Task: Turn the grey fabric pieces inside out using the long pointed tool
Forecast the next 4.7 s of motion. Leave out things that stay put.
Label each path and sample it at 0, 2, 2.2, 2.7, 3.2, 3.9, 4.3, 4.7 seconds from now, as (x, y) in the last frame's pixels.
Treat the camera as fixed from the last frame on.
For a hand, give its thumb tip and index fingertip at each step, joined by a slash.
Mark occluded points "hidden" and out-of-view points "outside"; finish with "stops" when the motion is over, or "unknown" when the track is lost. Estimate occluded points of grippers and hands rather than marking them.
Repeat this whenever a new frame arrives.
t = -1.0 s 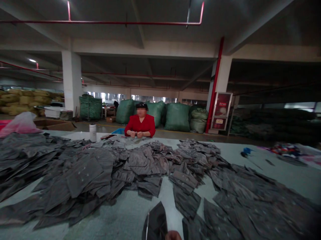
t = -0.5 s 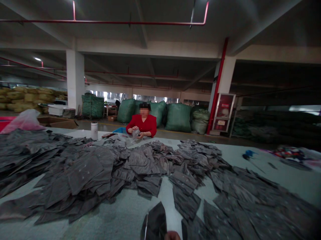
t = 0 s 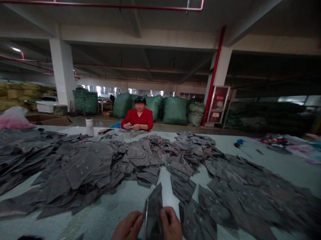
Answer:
grey fabric piece: (153, 212) (151, 197) (147, 207) (148, 201) (148, 192) (147, 190) (144, 192) (141, 203)
left hand: (142, 214)/(145, 221) (148, 201)/(148, 198) (148, 195)/(147, 197) (143, 191)/(148, 198) (147, 192)/(145, 189) (148, 196)/(147, 190) (147, 197)/(147, 191) (143, 224)/(140, 207)
right hand: (161, 209)/(160, 217) (161, 207)/(155, 209) (159, 207)/(156, 201) (154, 197)/(148, 202) (155, 188)/(150, 193) (155, 191)/(150, 189) (154, 193)/(148, 191) (147, 215)/(142, 204)

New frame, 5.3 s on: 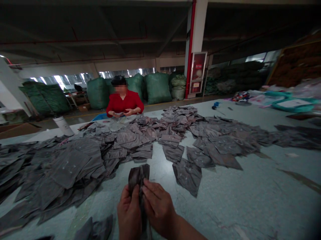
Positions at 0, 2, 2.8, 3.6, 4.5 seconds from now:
grey fabric piece: (139, 181) (143, 197) (146, 200) (150, 194) (153, 188)
left hand: (140, 183)/(138, 180) (138, 197)/(139, 189) (134, 210)/(145, 207) (155, 199)/(159, 202) (153, 187)/(156, 193)

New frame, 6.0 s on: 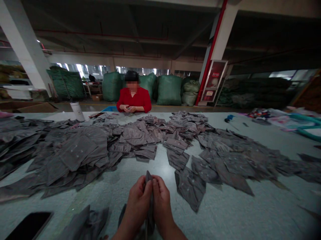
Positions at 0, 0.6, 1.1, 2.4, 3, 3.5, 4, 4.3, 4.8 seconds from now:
grey fabric piece: (149, 193) (151, 203) (151, 201) (147, 191) (149, 199) (150, 182) (143, 205) (150, 201) (147, 202)
left hand: (153, 180)/(156, 180) (152, 179)/(151, 191) (151, 171)/(150, 180) (148, 177)/(148, 187) (150, 177)/(148, 187) (136, 185)/(138, 198) unknown
right hand: (156, 178)/(150, 178) (154, 180)/(151, 190) (151, 176)/(148, 187) (151, 182)/(146, 192) (151, 189)/(148, 199) (158, 175)/(161, 180) (150, 178)/(149, 191) (152, 179)/(146, 188) (152, 180)/(146, 188)

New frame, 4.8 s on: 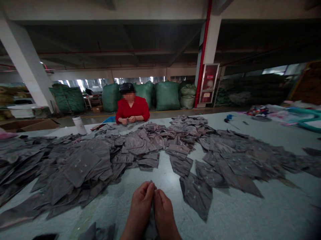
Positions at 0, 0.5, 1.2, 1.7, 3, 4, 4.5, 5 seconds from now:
grey fabric piece: (152, 213) (152, 216) (152, 211) (147, 219) (146, 221) (150, 225) (147, 208) (149, 221)
left hand: (154, 184)/(154, 195) (152, 186)/(154, 196) (155, 180)/(156, 189) (139, 215)/(144, 216) (155, 183)/(155, 188) (152, 186)/(155, 194) (142, 179)/(145, 186) unknown
right hand: (155, 189)/(150, 199) (155, 190)/(151, 202) (154, 185)/(154, 195) (148, 199)/(150, 208) (154, 194)/(152, 208) (155, 200)/(154, 216) (148, 185)/(150, 190) (153, 203)/(152, 220)

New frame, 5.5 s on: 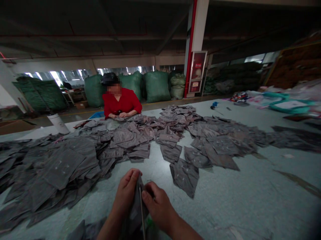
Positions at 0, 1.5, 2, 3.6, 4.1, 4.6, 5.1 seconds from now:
grey fabric piece: (137, 207) (137, 209) (138, 211) hidden (79, 233) stops
grey fabric piece: (185, 177) (185, 177) (185, 177) (179, 175) (178, 177) (177, 179) (150, 176)
right hand: (143, 189)/(143, 197) (141, 194)/(143, 209) (143, 195)/(145, 211) (183, 174)/(184, 178) (180, 177)/(182, 180) (179, 177)/(181, 180) (153, 169)/(150, 175)

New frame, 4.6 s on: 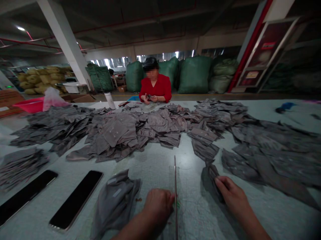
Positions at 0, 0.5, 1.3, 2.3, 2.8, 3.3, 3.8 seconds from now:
grey fabric piece: (214, 180) (189, 166) (179, 171) (177, 160) (182, 160) (181, 159) (180, 154)
left hand: (174, 195)/(171, 206) (179, 174)/(177, 163) (178, 164)/(178, 167) (178, 158)/(176, 160) (178, 158)/(176, 159) (174, 160)/(172, 155) (172, 165)/(167, 164)
right hand: (215, 179)/(215, 183) (188, 160)/(182, 164) (179, 170)/(178, 162) (177, 160)/(173, 158) (180, 156)/(177, 163) (181, 155)/(175, 152) (177, 169)/(170, 164)

